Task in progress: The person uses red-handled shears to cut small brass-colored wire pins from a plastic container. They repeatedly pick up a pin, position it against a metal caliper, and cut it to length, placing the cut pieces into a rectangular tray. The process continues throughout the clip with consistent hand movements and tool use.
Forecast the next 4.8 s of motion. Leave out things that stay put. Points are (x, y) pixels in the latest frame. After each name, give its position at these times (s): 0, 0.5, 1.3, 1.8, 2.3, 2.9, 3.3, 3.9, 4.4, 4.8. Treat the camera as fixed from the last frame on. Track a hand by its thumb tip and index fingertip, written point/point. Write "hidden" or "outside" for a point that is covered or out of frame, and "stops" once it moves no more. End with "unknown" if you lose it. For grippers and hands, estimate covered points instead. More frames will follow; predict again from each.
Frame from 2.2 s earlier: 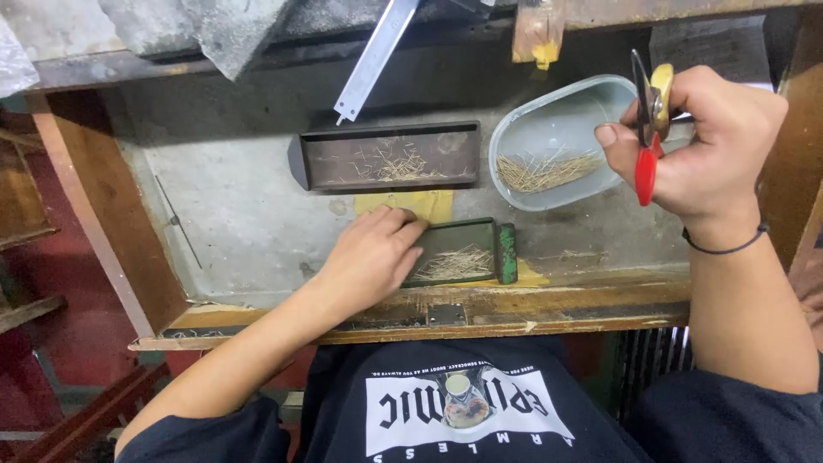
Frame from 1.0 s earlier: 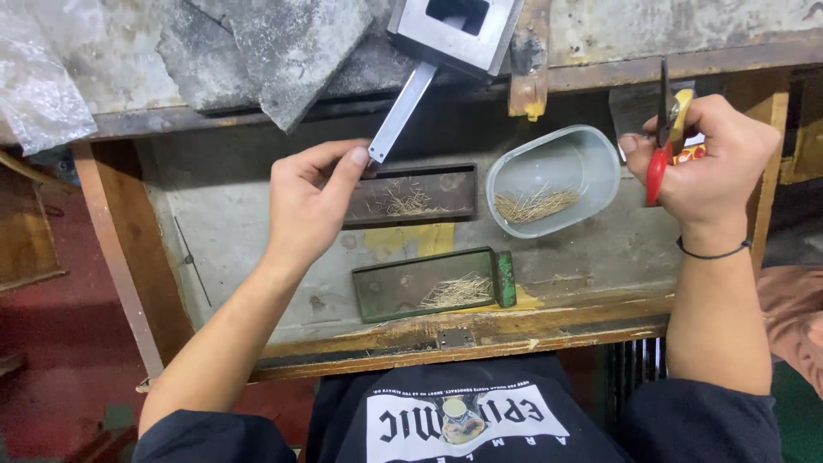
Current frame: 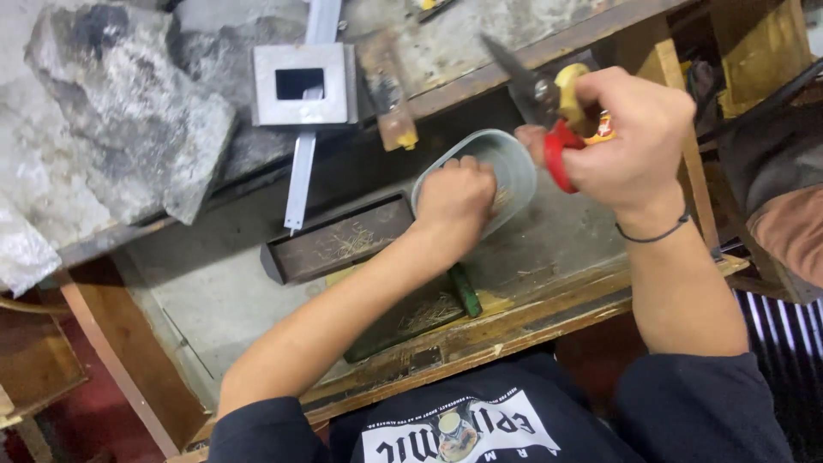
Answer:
red and yellow handled shears: (550, 105) (554, 104) (557, 101) (554, 99) (554, 98) (550, 100) (446, 227) (381, 250) (369, 306) (371, 301)
small bunch of brass wire pins: hidden hidden hidden hidden hidden (498, 192) (408, 248) (361, 271) (353, 270) (352, 268)
left hand: (483, 211)/(477, 188) (461, 206)/(472, 203) (486, 207)/(487, 202) (486, 203)/(486, 200) (491, 201)/(499, 194) (495, 194)/(500, 195) (403, 250)/(418, 246) (360, 271)/(371, 263) (363, 268)/(375, 263) (357, 267)/(370, 250)
right hand: (520, 119)/(572, 102) (514, 130)/(582, 111) (516, 126)/(587, 113) (516, 123)/(583, 110) (517, 124)/(582, 112) (517, 125)/(584, 121) (437, 241)/(431, 207) (365, 260)/(372, 244) (348, 288)/(338, 273) (351, 286)/(349, 275)

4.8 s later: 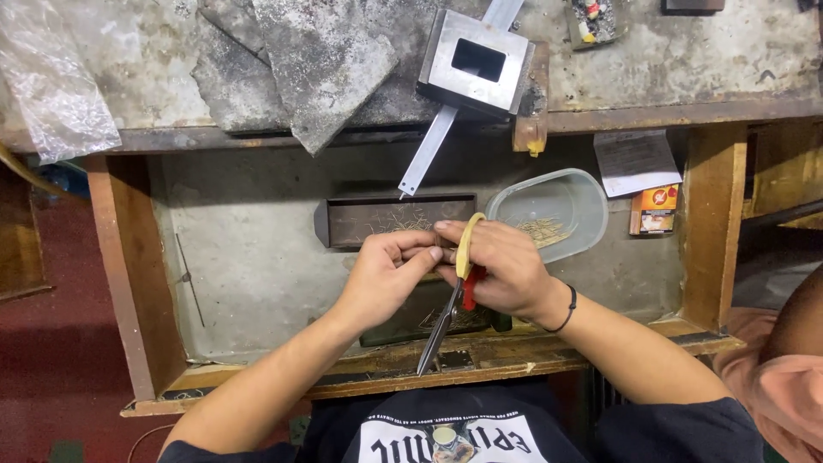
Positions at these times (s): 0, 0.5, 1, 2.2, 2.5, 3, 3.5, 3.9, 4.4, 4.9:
red and yellow handled shears: (459, 286) (457, 288) (450, 288) (485, 241) (498, 238) (490, 240) (519, 224) (503, 228) (498, 232) (489, 239)
left hand: (443, 250)/(458, 238) (446, 253)/(459, 242) (445, 253)/(459, 248) (439, 254)/(439, 249) (442, 252)/(439, 249) (449, 254)/(445, 252) (442, 249)/(436, 248) (448, 258)/(442, 256) stops
right hand: (437, 267)/(447, 255) (435, 267)/(447, 260) (432, 262)/(439, 258) (467, 246)/(478, 233) (469, 244)/(480, 227) (464, 250)/(476, 232) (476, 234)/(493, 216) (460, 246)/(478, 229) stops

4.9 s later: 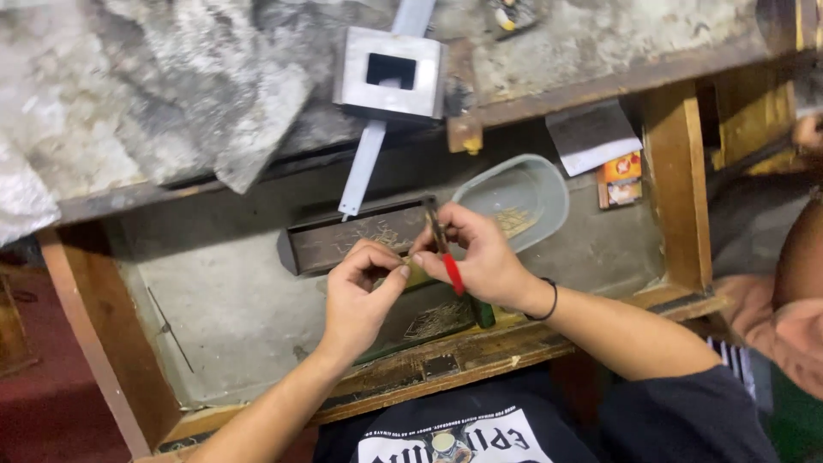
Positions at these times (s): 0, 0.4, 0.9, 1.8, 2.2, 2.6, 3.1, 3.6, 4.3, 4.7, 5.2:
red and yellow handled shears: (441, 244) (425, 254) (424, 255) (439, 245) (430, 243) (431, 243) (432, 242) (435, 233) (411, 224) (408, 223) (421, 208)
small bunch of brass wire pins: (405, 262) (406, 264) (407, 268) (408, 263) (416, 264) (412, 262) (415, 266) (403, 258) (383, 252) (378, 245) (362, 235)
left hand: (408, 268)/(403, 269) (410, 264)/(408, 264) (406, 270)/(406, 268) (408, 270)/(402, 273) (419, 270)/(414, 262) (411, 266)/(408, 266) (413, 273)/(411, 262) (398, 264)/(397, 266) (382, 256)/(380, 254) (376, 251)/(377, 245) (358, 243)/(358, 249)
right hand: (411, 259)/(425, 236) (433, 265)/(427, 241) (435, 268)/(436, 248) (426, 262)/(440, 241) (426, 267)/(433, 239) (428, 263)/(436, 239) (420, 264)/(435, 248) (417, 252)/(432, 240) (388, 246)/(394, 227) (383, 241)/(389, 224) (387, 225)/(396, 205)

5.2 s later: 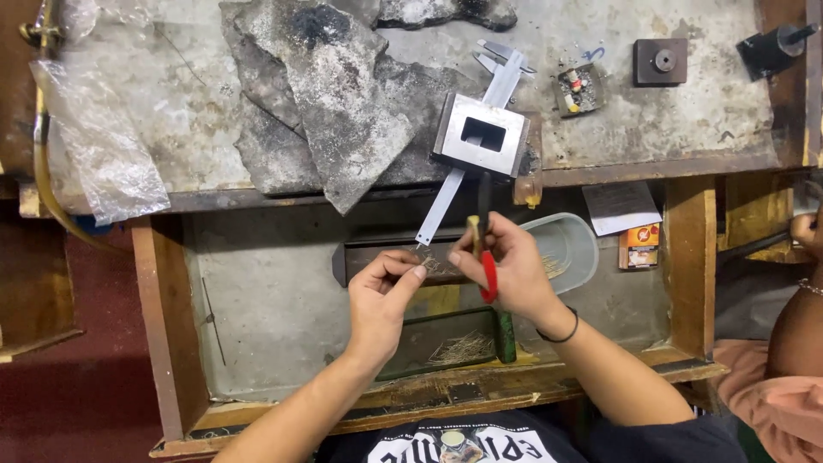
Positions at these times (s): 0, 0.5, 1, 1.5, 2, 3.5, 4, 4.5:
red and yellow handled shears: (484, 247) (503, 279) (495, 280) (494, 284) (496, 287) (495, 292) (492, 292) (489, 257)
right hand: (452, 258)/(461, 241) (472, 291)/(486, 277) (466, 289)/(481, 274) (466, 292)/(479, 276) (469, 293)/(482, 278) (469, 300)/(481, 286) (467, 299)/(478, 286) (457, 275)/(470, 257)

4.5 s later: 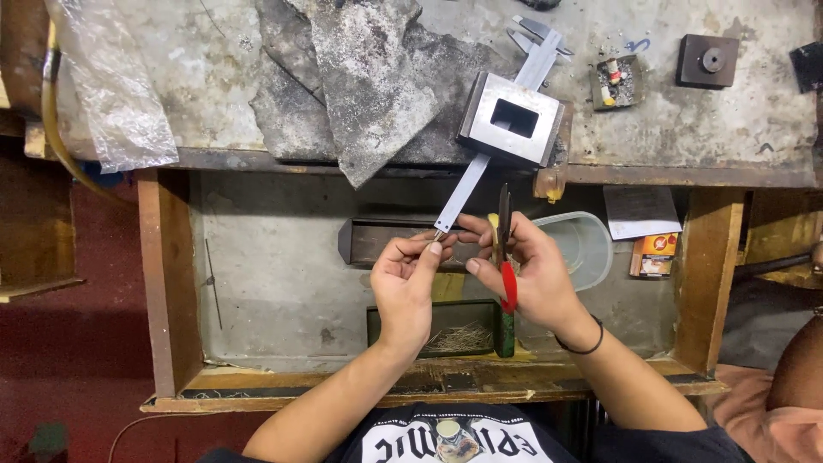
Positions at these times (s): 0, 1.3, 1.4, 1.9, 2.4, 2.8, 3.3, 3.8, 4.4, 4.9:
red and yellow handled shears: (503, 250) (497, 256) (497, 256) (497, 254) (505, 280) (506, 284) (513, 280) (499, 289) (498, 283) (489, 278)
left hand: (438, 244)/(435, 245) (435, 244)/(433, 245) (435, 243)/(432, 246) (435, 244)/(432, 247) (435, 243)/(432, 244) (435, 243)/(433, 244) (438, 257)/(434, 260) (440, 260)/(436, 262) (439, 256)/(435, 260) (431, 256)/(425, 261)
right hand: (467, 265)/(483, 248) (459, 266)/(476, 249) (460, 266)/(477, 249) (456, 267)/(475, 248) (492, 303)/(497, 285) (501, 311)/(511, 299) (470, 301)/(483, 274) (464, 309)/(476, 279) (464, 300)/(475, 276) (481, 297)/(495, 296)

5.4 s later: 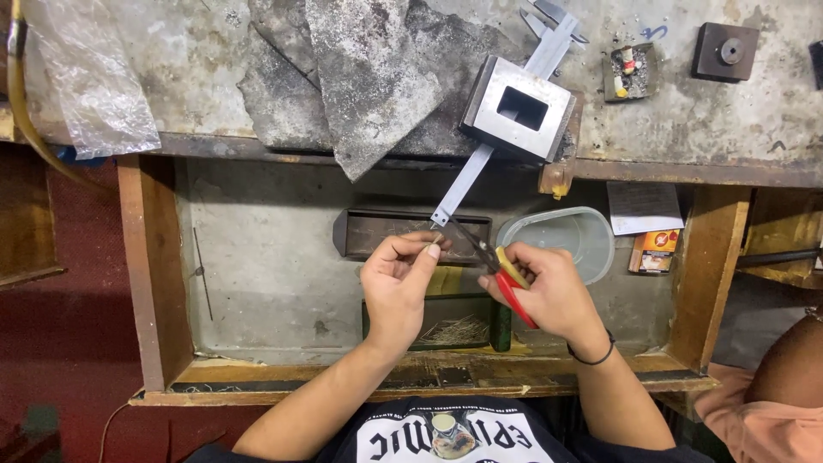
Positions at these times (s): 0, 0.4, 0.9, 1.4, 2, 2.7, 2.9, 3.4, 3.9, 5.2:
red and yellow handled shears: (499, 268) (506, 254) (505, 255) (504, 282) (499, 271) (493, 267) (491, 266) (485, 285) (475, 302) (595, 272)
small bunch of brass wire pins: (436, 239) (435, 229) (434, 230) (436, 230) (435, 229) (433, 230) (432, 231) (432, 250) (426, 261) hidden
left hand: (435, 248)/(431, 250) (433, 238)/(431, 239) (433, 238)/(430, 239) (435, 237)/(431, 240) (435, 238)/(431, 241) (434, 238)/(429, 241) (433, 239)/(429, 240) (434, 255)/(428, 260) (427, 266)/(420, 272) (463, 331)/(460, 329)
right hand: (489, 281)/(505, 282) (497, 272)/(516, 272) (496, 275)/(516, 273) (505, 309)/(518, 300) (492, 299)/(510, 290) (482, 293)/(502, 284) (480, 292)/(500, 288) (479, 309)/(499, 310) (466, 321)/(491, 330) (556, 284)/(567, 273)

